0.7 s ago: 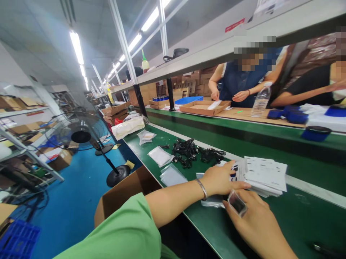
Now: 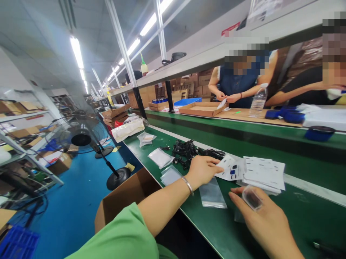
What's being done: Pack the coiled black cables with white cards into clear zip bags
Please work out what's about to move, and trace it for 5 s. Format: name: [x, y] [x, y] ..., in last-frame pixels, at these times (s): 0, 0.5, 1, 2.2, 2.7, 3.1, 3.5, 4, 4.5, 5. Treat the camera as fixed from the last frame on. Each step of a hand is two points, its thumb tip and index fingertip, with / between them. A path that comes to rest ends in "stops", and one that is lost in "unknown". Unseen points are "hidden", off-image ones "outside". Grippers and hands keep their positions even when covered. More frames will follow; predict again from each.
clear zip bag: [249, 201] [255, 204] [242, 206] [229, 192] [227, 195] [226, 197] [233, 206] [234, 204] [234, 210] [235, 209]
white printed card: [227, 167] [228, 189] [222, 193] [219, 191] [220, 193] [218, 193] [227, 203] [232, 202] [232, 210] [234, 210]
coiled black cable: hidden hidden hidden hidden hidden hidden hidden [189, 151] [225, 190] [230, 192]
left hand: [229, 173]/[221, 165] [237, 197]/[216, 177] [226, 181]/[215, 181] [221, 190]/[212, 186] [227, 196]/[219, 192] [224, 192]/[203, 200] [233, 193]/[217, 202] [194, 160]/[193, 153] [250, 206]/[228, 193] [245, 210]/[227, 175]
right hand: [232, 190]/[234, 192] [233, 192]/[240, 195] [230, 201]/[232, 195] [230, 197]/[235, 189] [229, 199]/[230, 208] [222, 200]/[225, 195] [226, 205]/[225, 198] [224, 203]/[226, 200] [222, 203]/[223, 198] [223, 202]/[230, 206]

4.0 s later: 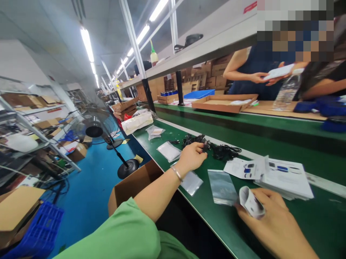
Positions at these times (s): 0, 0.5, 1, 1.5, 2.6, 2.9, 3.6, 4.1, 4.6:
clear zip bag: [251, 204] [250, 211] [253, 210] [256, 211] [248, 222] [245, 225] hidden hidden hidden
white printed card: [252, 204] [250, 213] [253, 212] [256, 213] [249, 227] [245, 230] hidden hidden hidden
coiled black cable: [201, 146] [244, 190] [248, 193] [259, 206] [247, 219] [244, 223] hidden hidden hidden
clear zip bag: hidden hidden hidden hidden hidden hidden [187, 177] [191, 176] [213, 181]
left hand: [206, 156]/[205, 149] [276, 211]/[247, 193] [266, 213]/[245, 174] [259, 204]/[259, 206] [253, 197]/[233, 193] [259, 206]/[235, 199] [177, 177]/[172, 175] [192, 181]/[189, 187] [208, 179]/[207, 185]
right hand: [239, 202]/[240, 199] [237, 202]/[237, 197] [239, 201]/[246, 206] [244, 204]/[248, 205] [247, 190]/[247, 199] [242, 195]/[242, 204] [229, 198]/[230, 207] [228, 199]/[231, 211] [219, 204]/[219, 208]

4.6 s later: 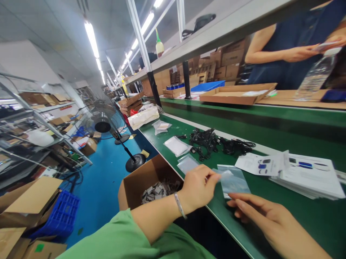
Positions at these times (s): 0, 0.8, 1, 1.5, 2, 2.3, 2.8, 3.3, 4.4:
clear zip bag: [224, 176] [245, 191] [220, 171] [200, 164] [247, 197] [247, 198] [251, 207] [250, 210] [247, 195]
left hand: [218, 174]/[216, 180] [246, 198]/[251, 197] [212, 167]/[214, 165] [200, 168]/[201, 175] [234, 200]/[242, 200] [230, 203]/[246, 192] [252, 213]/[252, 203] [262, 204]/[246, 204] [244, 201]/[239, 197]
right hand: [231, 200]/[230, 204] [247, 190]/[243, 199] [247, 190]/[243, 199] [238, 194]/[236, 202] [243, 193]/[240, 205] [243, 193]/[245, 210] [241, 193]/[259, 222] [234, 198]/[253, 225] [249, 198]/[254, 216]

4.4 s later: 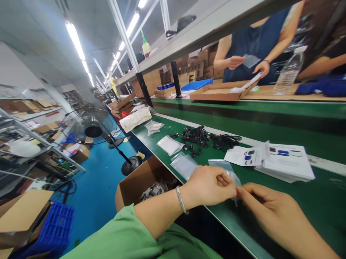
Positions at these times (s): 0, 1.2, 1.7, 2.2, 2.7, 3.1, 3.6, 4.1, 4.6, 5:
clear zip bag: [235, 186] [246, 191] [268, 187] [266, 187] [273, 187] [277, 187] [255, 198] [250, 191] [244, 192] [245, 191]
white printed card: [242, 156] [242, 156] [242, 156] [248, 154] [254, 166] [245, 177] [240, 180] [245, 183] [244, 190] [246, 191]
left hand: [232, 191]/[228, 188] [253, 197]/[244, 198] [263, 162]/[252, 154] [254, 168]/[251, 158] [256, 174]/[238, 165] [251, 182]/[241, 156] [239, 171]/[232, 172] [241, 172]/[236, 175] [253, 190]/[231, 193] [246, 179]/[232, 185]
right hand: [236, 188]/[242, 204] [229, 192]/[232, 177] [252, 183]/[257, 184] [252, 184]/[253, 183] unknown

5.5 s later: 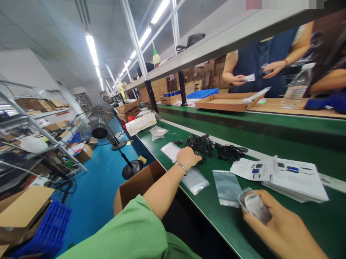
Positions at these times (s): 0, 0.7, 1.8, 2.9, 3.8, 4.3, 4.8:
clear zip bag: [254, 206] [253, 211] [257, 211] [212, 215] hidden hidden hidden
white printed card: [256, 206] [254, 211] [258, 212] [212, 219] hidden hidden hidden
coiled black cable: [198, 157] [235, 185] [251, 206] [211, 215] hidden hidden hidden
clear zip bag: [227, 188] [227, 188] [227, 188] [227, 188] [224, 188] [229, 185] [234, 187]
left hand: [199, 159]/[195, 158] [250, 199]/[238, 176] [253, 208]/[252, 208] [218, 204]/[205, 205] [236, 212]/[234, 202] [246, 203]/[246, 200] [250, 207]/[254, 200]
right hand: [243, 208]/[242, 201] [244, 212]/[240, 204] [239, 204]/[241, 194] [234, 205]/[233, 217] [250, 198]/[254, 204] [238, 196]/[245, 206] [240, 199]/[248, 208]

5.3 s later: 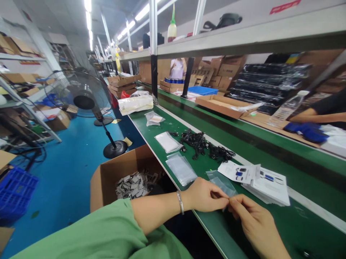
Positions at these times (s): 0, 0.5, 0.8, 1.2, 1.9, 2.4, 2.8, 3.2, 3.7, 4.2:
clear zip bag: [223, 187] [225, 189] [225, 188] [221, 185] [221, 185] [221, 184] [222, 183] [227, 186] [227, 192] [235, 202]
left hand: [228, 203]/[229, 202] [231, 207]/[228, 201] [229, 203]/[228, 198] [229, 203]/[225, 190] [237, 212]/[225, 193] [231, 203]/[226, 194] [231, 200]/[228, 190] [222, 197]/[219, 199] [220, 189]/[224, 190] [242, 216]/[239, 204]
right hand: [228, 196]/[229, 211] [229, 196]/[232, 212] [229, 196]/[229, 208] [223, 196]/[223, 201] [224, 198]/[222, 200] [226, 198]/[222, 200] [227, 196]/[224, 200] [231, 199]/[227, 207] [233, 199]/[229, 199] [225, 202]/[226, 191]

